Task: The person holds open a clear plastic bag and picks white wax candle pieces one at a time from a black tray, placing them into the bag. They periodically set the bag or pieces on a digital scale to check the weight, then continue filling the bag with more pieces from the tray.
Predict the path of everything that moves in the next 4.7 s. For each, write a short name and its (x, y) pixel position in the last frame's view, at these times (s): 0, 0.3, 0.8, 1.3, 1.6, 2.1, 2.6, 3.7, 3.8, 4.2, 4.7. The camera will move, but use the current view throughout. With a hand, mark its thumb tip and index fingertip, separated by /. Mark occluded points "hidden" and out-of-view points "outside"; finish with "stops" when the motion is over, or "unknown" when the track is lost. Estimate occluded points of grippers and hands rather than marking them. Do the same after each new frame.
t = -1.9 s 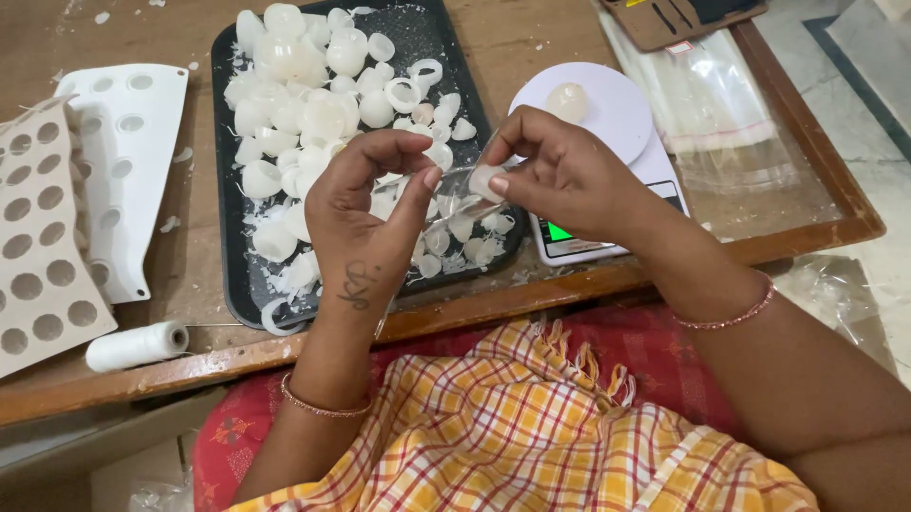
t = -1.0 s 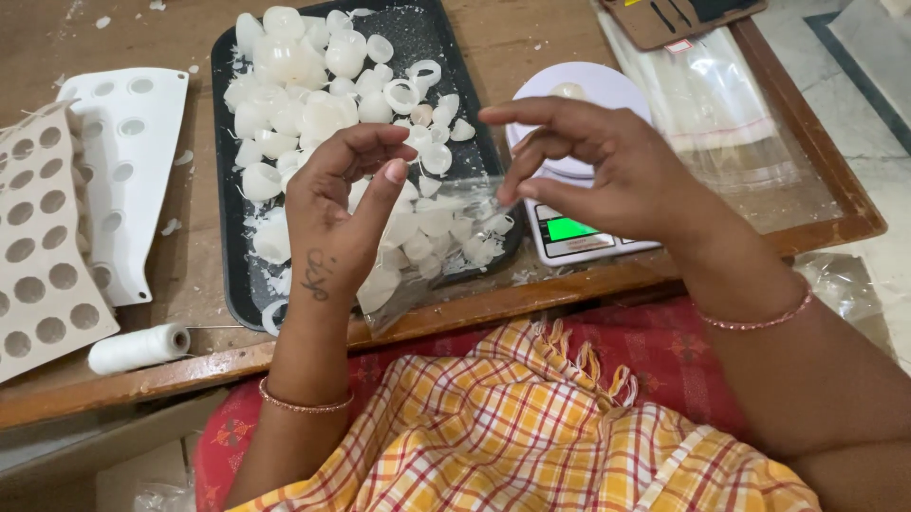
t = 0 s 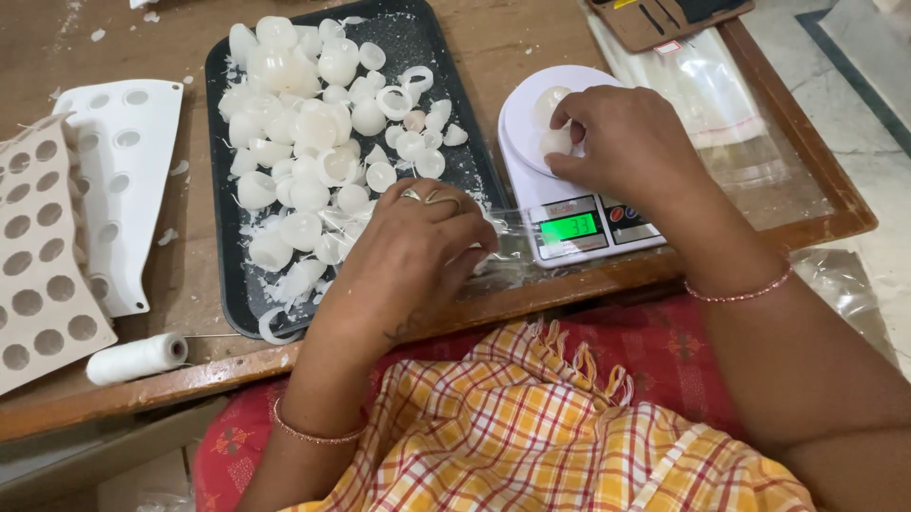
clear plastic bag: (498, 245) (463, 247) (451, 240) (447, 238) (450, 234) (448, 238) (445, 232) (421, 195) (422, 203) (442, 197) (460, 200)
small round white wax piece: (555, 144) (544, 176) (501, 179) (486, 184) (489, 206) (474, 166) hidden hidden hidden hidden hidden
left hand: (480, 258)/(484, 246) (457, 211)/(460, 199) (448, 191)/(456, 181) (432, 183)/(441, 166) (426, 179)/(432, 161) (439, 190)/(447, 167) (423, 182)/(430, 160) (392, 188)/(355, 164) (425, 218)/(387, 154) (425, 202)/(419, 161) (421, 206)/(410, 151)
right hand: (556, 160)/(562, 127) (567, 189)/(549, 148) (523, 196)/(494, 172) (511, 191)/(490, 164) (518, 214)/(486, 190) (490, 188)/(488, 175) (486, 205)/(468, 198) (480, 88)/(467, 100) (464, 127)/(458, 146) (489, 208)/(496, 211) (585, 102)/(574, 57)

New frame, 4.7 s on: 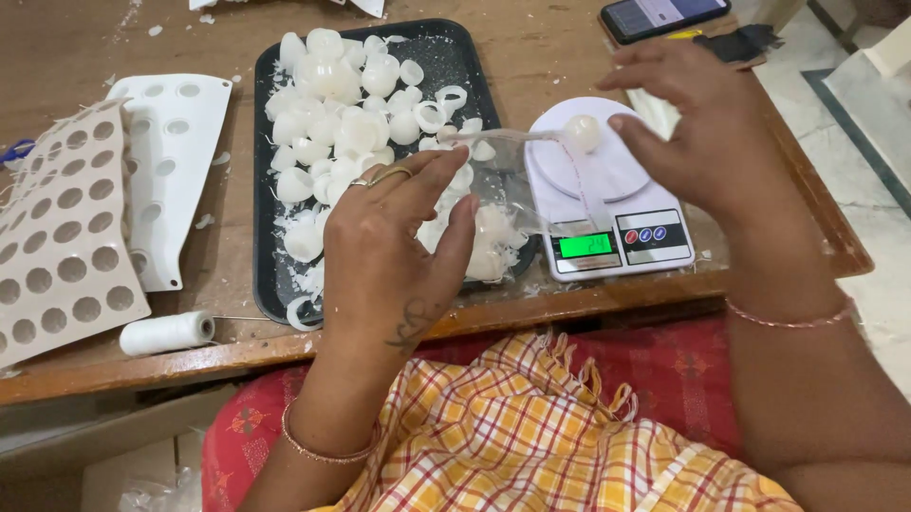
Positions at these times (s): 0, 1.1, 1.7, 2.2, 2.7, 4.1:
clear plastic bag: (505, 199) (490, 211) (488, 196) (496, 202) (473, 187) (458, 182)
large round white wax piece: (581, 134) (500, 188) (484, 210) (492, 223) (460, 209) (442, 206)
left hand: (469, 202)/(465, 151) (469, 219)/(473, 157) (479, 243)/(391, 96) (492, 259)/(486, 174) (456, 197)/(415, 201) (472, 236)/(438, 153)
right hand: (615, 125)/(609, 85) (509, 221)/(516, 173) (536, 183)/(536, 165) (541, 182)/(532, 164) (523, 191)/(537, 70) (485, 218)/(478, 183)

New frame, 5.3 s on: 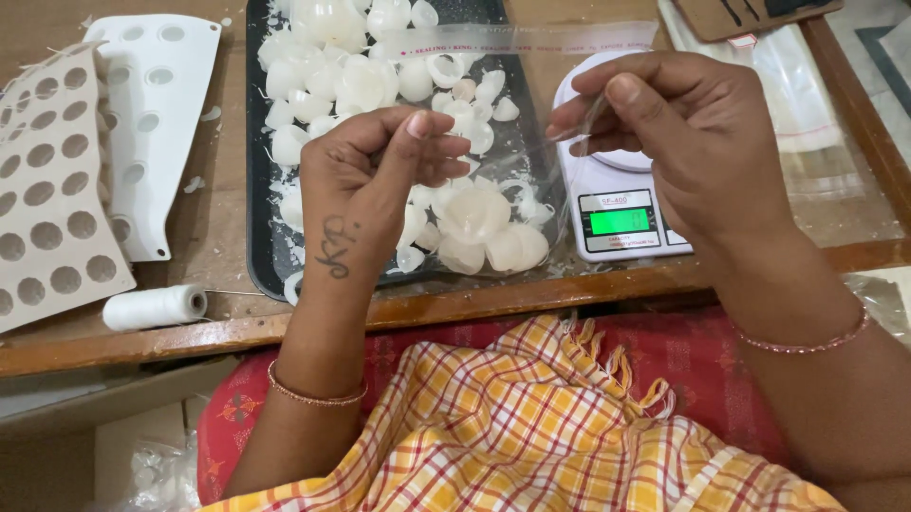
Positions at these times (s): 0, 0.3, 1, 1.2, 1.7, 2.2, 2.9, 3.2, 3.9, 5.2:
clear plastic bag: (498, 156) (500, 154) (500, 187) (503, 180) (507, 199) (524, 204) outside outside outside outside
large round white wax piece: (474, 212) (475, 215) (476, 214) (477, 214) (484, 221) (487, 225) (718, 281) outside hidden hidden
left hand: (420, 115)/(444, 118) (421, 118)/(440, 115) (416, 114)/(438, 116) (433, 120)/(438, 106) (396, 147)/(421, 148) (440, 148)/(471, 148) (839, 137)/(843, 153) outside outside/(843, 277) (515, 173)/(525, 165)
right hand: (618, 77)/(584, 88) (631, 81)/(621, 89) (593, 156)/(574, 114) (595, 144)/(591, 86) (659, 103)/(662, 121) (600, 146)/(606, 39) outside outside outside (719, 189)/(727, 167)

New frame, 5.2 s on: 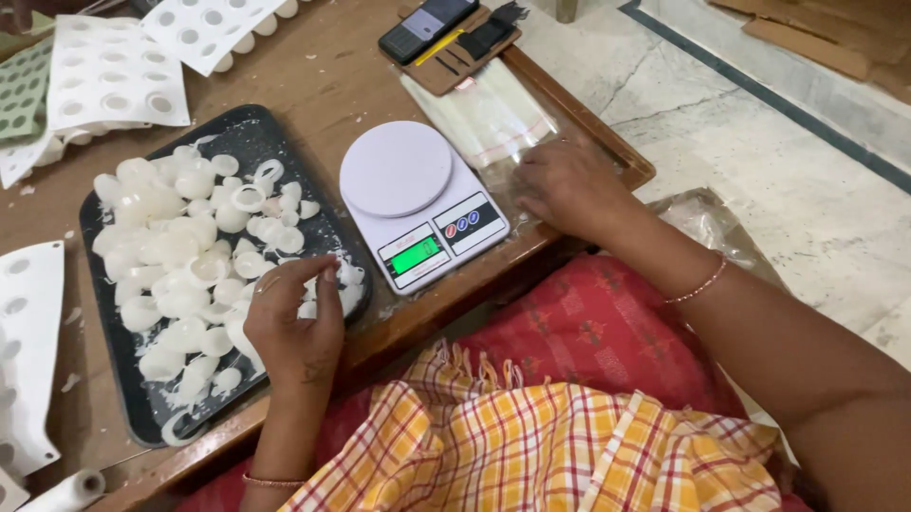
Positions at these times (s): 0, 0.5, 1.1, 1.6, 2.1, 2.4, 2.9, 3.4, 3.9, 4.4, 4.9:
clear plastic bag: (505, 142) (505, 142) (537, 130) (462, 229) (365, 327) (366, 335) (352, 327) (194, 312) (114, 319) (116, 332) (148, 322)
small white wax piece: hidden hidden hidden hidden hidden hidden hidden hidden (339, 293) (309, 281) (380, 168)
left hand: (325, 270)/(328, 261) (361, 271)/(363, 261) (375, 267)/(378, 256) (381, 277)/(315, 210) (375, 312)/(356, 237) (397, 302)/(369, 237) (369, 310)/(355, 259) (164, 299)/(113, 277) (7, 342)/outside (7, 345)/outside (30, 344)/(23, 340)
right hand: (521, 200)/(519, 181) (563, 180)/(579, 176) (608, 144)/(608, 158) (502, 55)/(528, 101) (373, 246)/(386, 247) (388, 252)/(393, 254) (405, 253)/(402, 246) (392, 233)/(389, 220) (346, 307)/(333, 292) (332, 289)/(310, 266) (398, 174)/(400, 144)

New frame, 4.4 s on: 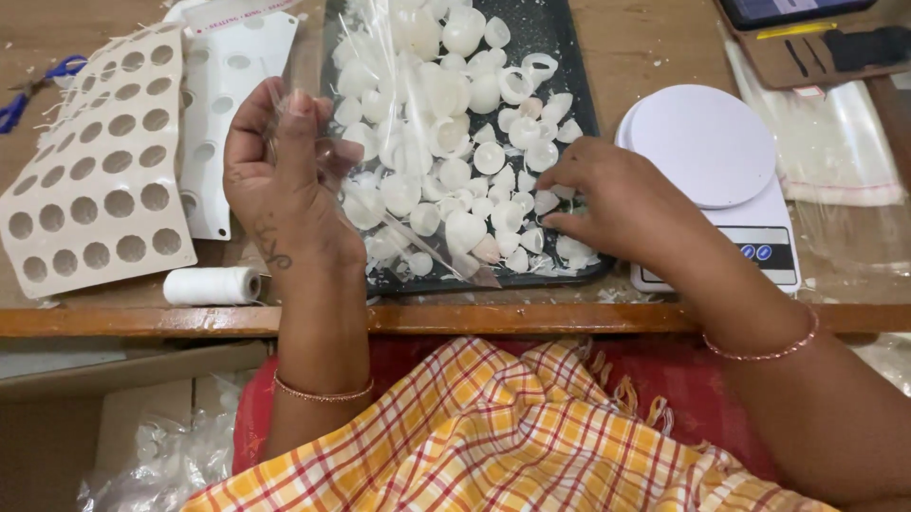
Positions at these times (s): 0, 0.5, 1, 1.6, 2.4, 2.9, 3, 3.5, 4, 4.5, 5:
clear plastic bag: (363, 142) (391, 150) (379, 171) (374, 186) (373, 192) (373, 193) (372, 195) (383, 196) (393, 193) (389, 189) (387, 180)
small white wax piece: (547, 202) (678, 133) (684, 140) stops
small white wax piece: hidden (707, 121) (733, 116) (694, 114) (669, 126) stops
white wax shell piece: hidden hidden hidden hidden hidden hidden hidden hidden hidden (810, 89) (804, 107)
white wax shell piece: hidden hidden hidden hidden hidden hidden hidden (556, 226) (551, 232) (792, 55) (781, 81)
left hand: (299, 97)/(276, 85) (311, 109)/(292, 99) (322, 113)/(298, 98) (326, 115)/(307, 99) (325, 116)/(306, 99) (325, 113)/(309, 94) (321, 113)/(302, 98) (330, 112)/(309, 97) (332, 114)/(314, 97) (332, 119)/(315, 100) (339, 114)/(322, 100)
right hand: (551, 222)/(544, 187) (671, 146)/(691, 117) (717, 144)/(727, 106) (710, 122)/(707, 98) (534, 249)/(530, 222) (528, 226)/(494, 207) (556, 232)/(526, 212) (561, 217)/(545, 204) (548, 257)/(535, 213) (815, 51)/(798, 47) (796, 84)/(786, 66)

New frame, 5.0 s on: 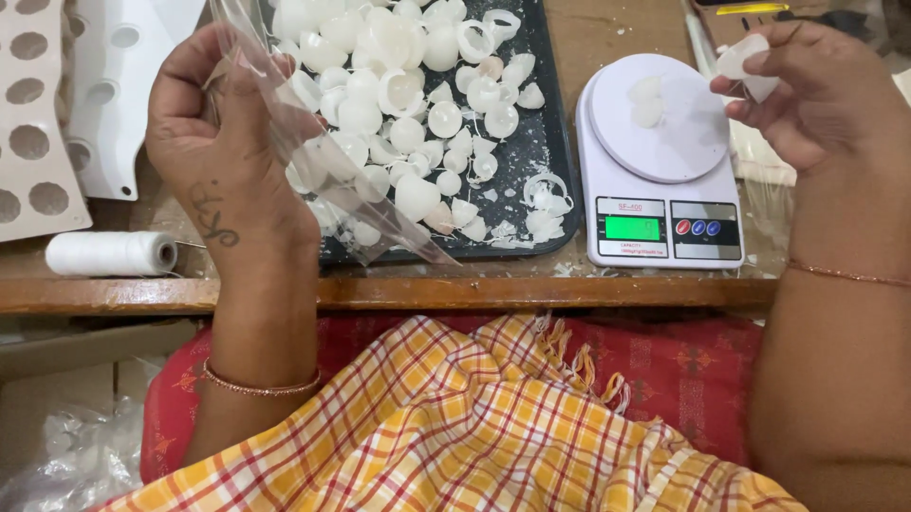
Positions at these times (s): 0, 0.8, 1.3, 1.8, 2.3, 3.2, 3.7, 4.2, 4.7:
white wax shell piece: (762, 84) (664, 99) stops
white wax shell piece: (740, 57) (726, 85) (685, 54) (655, 72) (650, 73) (647, 79) stops
white wax shell piece: hidden hidden hidden hidden hidden (584, 78) (698, 57) (677, 77) (677, 77)
left hand: (252, 55)/(231, 36) (248, 62)/(226, 37) (248, 59)/(232, 40) (251, 61)/(234, 42) (257, 63)/(239, 42) (251, 63)/(237, 39) (267, 65)/(249, 40) (263, 68)/(245, 42) (256, 61)/(241, 44)
right hand: (755, 60)/(746, 41) (715, 108)/(704, 68) (689, 70)/(690, 46) (674, 77)/(668, 65) (658, 74)/(659, 70) (590, 101)/(595, 46) (699, 74)/(712, 48) (751, 58)/(724, 22) (491, 226)/(469, 202)

